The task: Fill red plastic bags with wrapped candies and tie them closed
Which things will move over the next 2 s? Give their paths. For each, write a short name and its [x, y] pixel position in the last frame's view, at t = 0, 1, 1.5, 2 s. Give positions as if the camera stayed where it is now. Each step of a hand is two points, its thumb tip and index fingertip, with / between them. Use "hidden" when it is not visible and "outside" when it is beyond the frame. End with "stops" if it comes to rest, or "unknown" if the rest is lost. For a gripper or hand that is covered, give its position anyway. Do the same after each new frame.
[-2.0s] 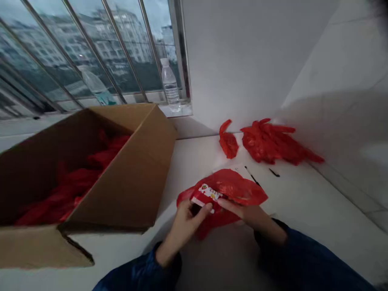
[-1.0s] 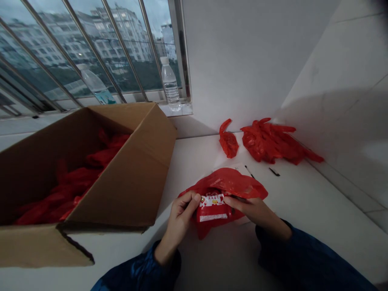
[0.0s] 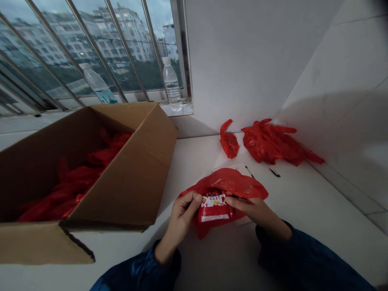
left hand: [203, 196]/[198, 212] [202, 195]/[208, 190] [209, 203]/[213, 186] [213, 206]/[216, 194]

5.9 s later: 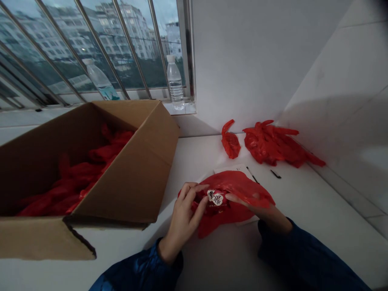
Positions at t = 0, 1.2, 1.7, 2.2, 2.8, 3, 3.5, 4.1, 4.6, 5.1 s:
red plastic bag: [228, 200] [230, 201] [230, 202] [229, 201] [227, 197] [228, 201] [234, 207] [250, 203] [273, 196] [253, 194]
left hand: [205, 198]/[209, 188] [207, 199]/[216, 190] [206, 199]/[213, 187] [207, 199]/[212, 188] [204, 197]/[209, 188] [198, 207]/[205, 197] [208, 244]/[204, 242] [173, 167]/[170, 152] [252, 159]/[261, 141] [238, 168]/[234, 153]
right hand: [240, 180]/[237, 179] [224, 198]/[220, 187] [224, 198]/[220, 186] [228, 189]/[220, 188] [245, 176]/[236, 178] [258, 189]/[252, 198] [293, 198]/[290, 194] [326, 153]/[320, 155] [248, 172]/[252, 142] [250, 152]/[236, 147]

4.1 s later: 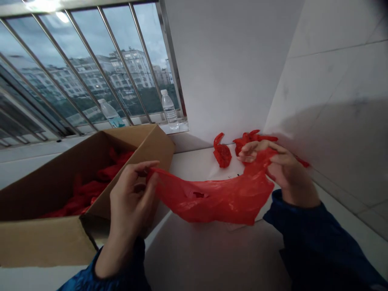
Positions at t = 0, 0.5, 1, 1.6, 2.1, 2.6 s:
red plastic bag: [213, 199] [228, 191] [226, 195] [218, 194] [214, 195] [217, 205]
left hand: [159, 176]/[157, 166] [212, 166]/[213, 152] [214, 175]/[213, 163] [203, 167]/[206, 165] [187, 169]/[184, 163] [217, 207]/[210, 187]
right hand: [264, 156]/[262, 159] [215, 176]/[216, 153] [219, 161]/[211, 158] [215, 173]/[217, 175] [240, 190]/[248, 192] [215, 225]/[212, 188]

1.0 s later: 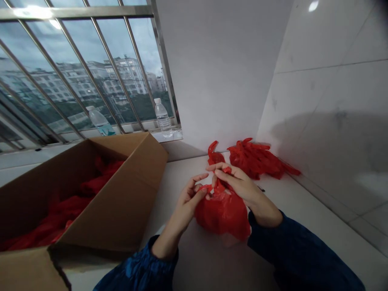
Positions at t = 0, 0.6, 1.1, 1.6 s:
red plastic bag: [222, 212] [214, 211] [209, 211] [213, 220]
left hand: [210, 189]/[209, 175] [198, 181]/[201, 178] [181, 181]/[178, 175] [213, 223]/[206, 199]
right hand: [214, 175]/[206, 171] [211, 188]/[213, 190] [237, 206]/[246, 208] [212, 243]/[208, 201]

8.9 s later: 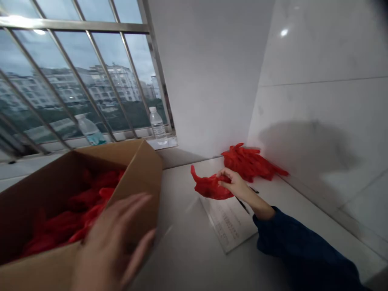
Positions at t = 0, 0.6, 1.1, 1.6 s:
red plastic bag: [212, 187] [206, 208] [205, 212] [211, 210]
left hand: [164, 228]/[166, 203] [202, 211]/[204, 212] [187, 210]/[189, 204] [204, 216]/[206, 216]
right hand: [221, 182]/[218, 179] [214, 208]/[212, 204] [225, 203]/[225, 203] [218, 213]/[220, 213]

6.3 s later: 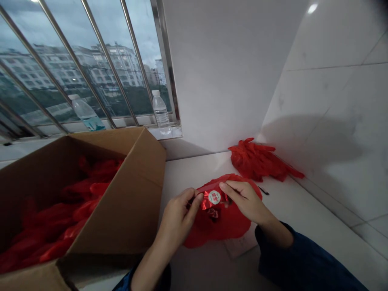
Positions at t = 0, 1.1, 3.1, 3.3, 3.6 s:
dark red candy with white lettering: hidden hidden hidden [212, 206] [213, 196]
left hand: [203, 194]/[199, 209] [211, 201]/[214, 209] [203, 230]/[199, 228] [207, 220]/[201, 218] [211, 206]/[205, 200]

